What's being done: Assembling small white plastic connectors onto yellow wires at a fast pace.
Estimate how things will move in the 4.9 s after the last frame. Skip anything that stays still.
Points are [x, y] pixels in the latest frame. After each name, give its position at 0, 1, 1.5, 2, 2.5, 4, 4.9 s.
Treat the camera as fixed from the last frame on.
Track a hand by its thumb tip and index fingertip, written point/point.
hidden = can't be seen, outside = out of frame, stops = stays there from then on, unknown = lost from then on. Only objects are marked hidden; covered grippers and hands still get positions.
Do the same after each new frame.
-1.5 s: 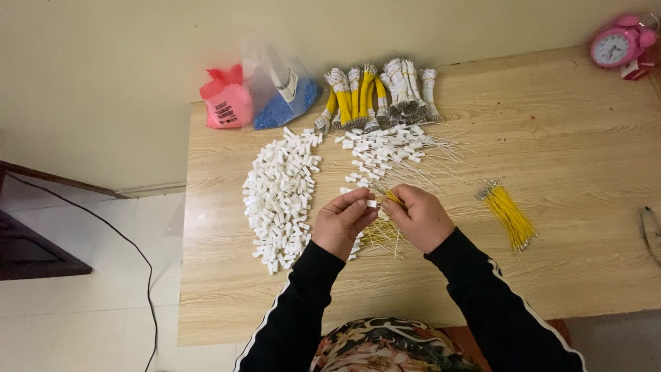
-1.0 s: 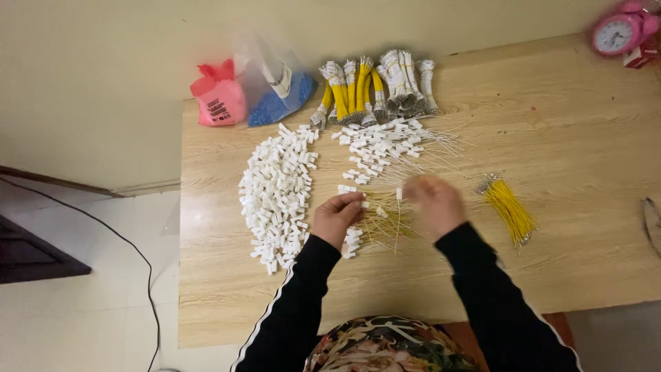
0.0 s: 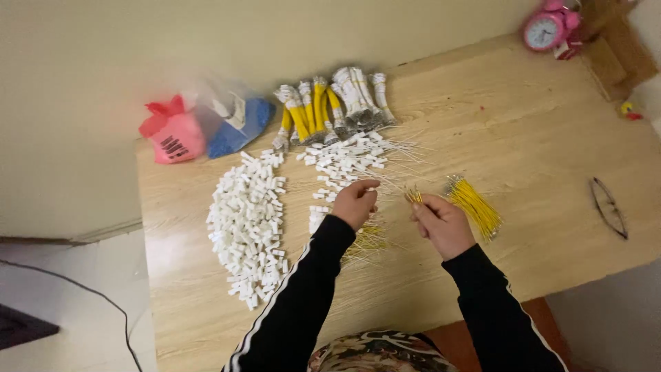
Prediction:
small bunch of yellow wires: [416, 198] [362, 214] [361, 214] [359, 216] [351, 219] [362, 190] [357, 207]
white plastic connector with lead: [372, 189] [340, 214] [330, 222] [339, 222] [339, 224] hidden hidden
left hand: [373, 196]/[377, 187] [339, 215]/[340, 215] [322, 211]/[329, 216] [330, 214]/[335, 218] [331, 217]/[337, 222] [329, 202]/[333, 191] [333, 212]/[335, 206]
right hand: [415, 204]/[410, 205] [352, 223]/[348, 213] [349, 221]/[352, 214] [349, 223]/[351, 219] [348, 225]/[352, 226] [354, 195]/[353, 200] [350, 212]/[353, 213]

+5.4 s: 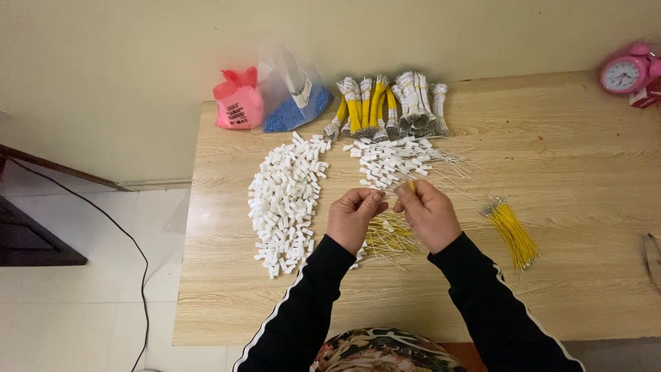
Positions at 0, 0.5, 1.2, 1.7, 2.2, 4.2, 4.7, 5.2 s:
small bunch of yellow wires: [410, 187] [408, 190] [402, 197] [402, 198] [418, 181] hidden [415, 196] [407, 187]
left hand: [379, 194]/[381, 194] [372, 197]/[375, 186] [371, 199]/[376, 190] [373, 200]/[377, 193] [374, 201]/[376, 194] [355, 144]/[349, 131] [374, 183]/[377, 176] [376, 200]/[376, 191]
right hand: [403, 188]/[399, 200] [398, 197]/[400, 193] [392, 201]/[395, 196] [396, 203]/[398, 199] [413, 184]/[411, 187] unknown

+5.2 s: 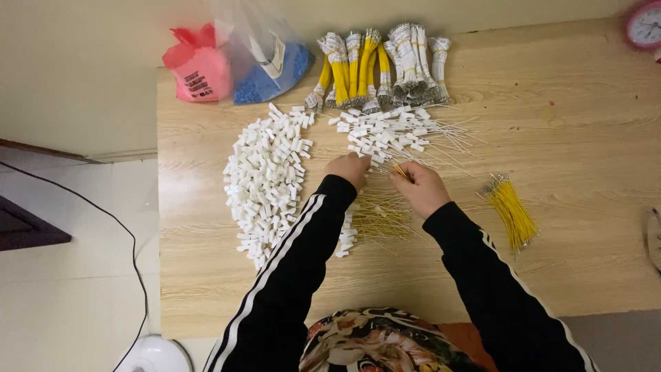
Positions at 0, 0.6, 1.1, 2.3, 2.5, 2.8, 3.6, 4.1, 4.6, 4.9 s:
small bunch of yellow wires: [400, 170] [392, 175] [388, 176] [384, 186] [389, 184] [388, 186] [392, 179] [384, 187] [429, 167] [413, 170]
white plastic connector with lead: hidden [367, 175] [359, 182] [360, 183] [359, 181] [356, 183] [361, 185] [363, 189] hidden hidden
left hand: [365, 180]/[365, 169] [363, 184]/[364, 170] [356, 186]/[358, 180] [358, 185]/[360, 181] [350, 183]/[354, 175] [347, 184]/[350, 173] [351, 184]/[355, 176] [355, 188]/[354, 182] [355, 169]/[354, 163] [358, 170]/[356, 163]
right hand: [394, 180]/[393, 178] [380, 181]/[379, 178] [374, 181]/[376, 182] [365, 192]/[368, 186] [373, 189]/[374, 183] [377, 193]/[377, 188] [380, 192]/[381, 188] [380, 190]/[381, 189] [427, 169]/[420, 175] [412, 173]/[406, 174]

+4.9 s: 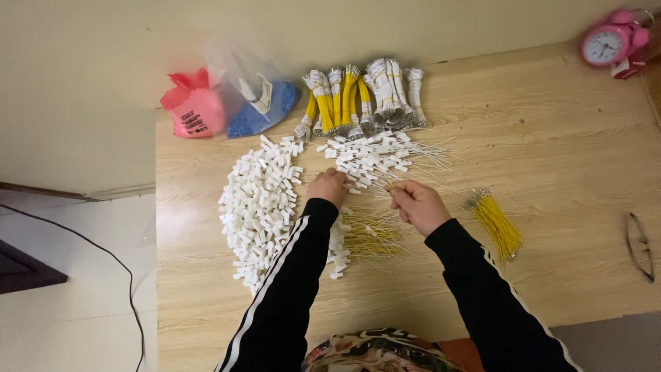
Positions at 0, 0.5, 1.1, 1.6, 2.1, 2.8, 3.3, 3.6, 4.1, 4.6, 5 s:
small bunch of yellow wires: [395, 187] [383, 187] [374, 202] [373, 212] [372, 209] [367, 208] [411, 173] [405, 186] [388, 186] [365, 208] [372, 212]
white plastic connector with lead: hidden [354, 189] [348, 205] [339, 211] [340, 209] [349, 209] hidden hidden hidden hidden hidden
white plastic connector with lead: hidden hidden hidden hidden hidden hidden hidden hidden [361, 189] [353, 203] [354, 206]
left hand: [346, 190]/[344, 184] [345, 193]/[345, 183] [340, 210]/[336, 192] [335, 218]/[331, 199] [338, 217]/[335, 201] [343, 212]/[343, 201] [342, 212]/[344, 206] [354, 196]/[353, 190] [361, 199]/[360, 189] [354, 207]/[355, 202] [351, 207]/[353, 205]
right hand: [394, 190]/[389, 191] [377, 193]/[377, 191] [360, 206]/[363, 200] [360, 213]/[361, 211] [359, 210]/[357, 208] [359, 214]/[360, 211] [406, 176]/[403, 178] [399, 188]/[400, 189] [387, 189]/[385, 186] [368, 209]/[362, 217] [360, 215]/[361, 209]

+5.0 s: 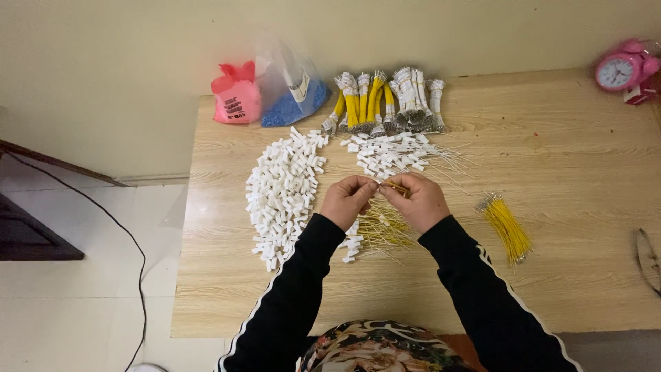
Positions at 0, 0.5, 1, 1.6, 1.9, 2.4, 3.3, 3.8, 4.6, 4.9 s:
small bunch of yellow wires: [395, 187] [397, 185] [395, 184] [393, 184] [388, 183] [420, 172] [418, 172] [397, 178] [399, 186] [396, 185]
white plastic connector with lead: hidden hidden hidden hidden hidden hidden [394, 172] [381, 174] [372, 182] [369, 183]
left hand: [374, 186]/[376, 186] [362, 181]/[365, 172] [360, 180]/[363, 168] [365, 184]/[366, 172] [369, 184]/[370, 173] [365, 192]/[374, 184] [389, 180]/[392, 176] [374, 179]/[376, 176] [363, 181]/[366, 176] [361, 178]/[368, 178]
right hand: [383, 189]/[385, 184] [385, 188]/[388, 183] [383, 185]/[388, 185] [387, 187]/[388, 187] [385, 186]/[386, 185] [416, 174]/[413, 177] [415, 175]/[412, 174] [394, 181]/[391, 180] [388, 192]/[388, 188] [384, 189]/[387, 185]

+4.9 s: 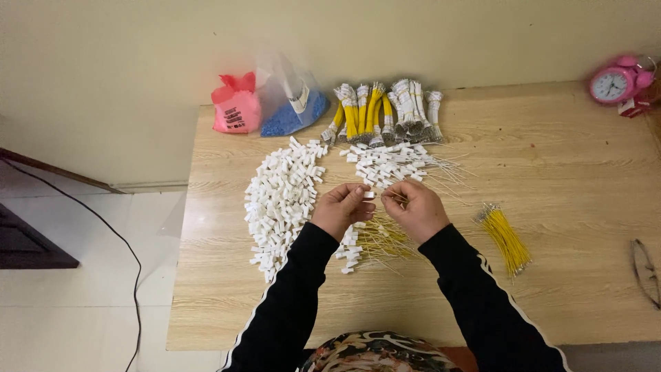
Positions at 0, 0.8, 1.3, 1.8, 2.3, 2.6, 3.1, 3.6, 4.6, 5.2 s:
right hand: [384, 201]/[387, 196] [386, 198]/[384, 194] [386, 196]/[390, 192] [385, 195]/[386, 193] [401, 198]/[397, 196] [424, 186]/[427, 188] [411, 189]/[411, 184] [396, 190]/[392, 188] [381, 199]/[379, 201] [384, 198]/[383, 197]

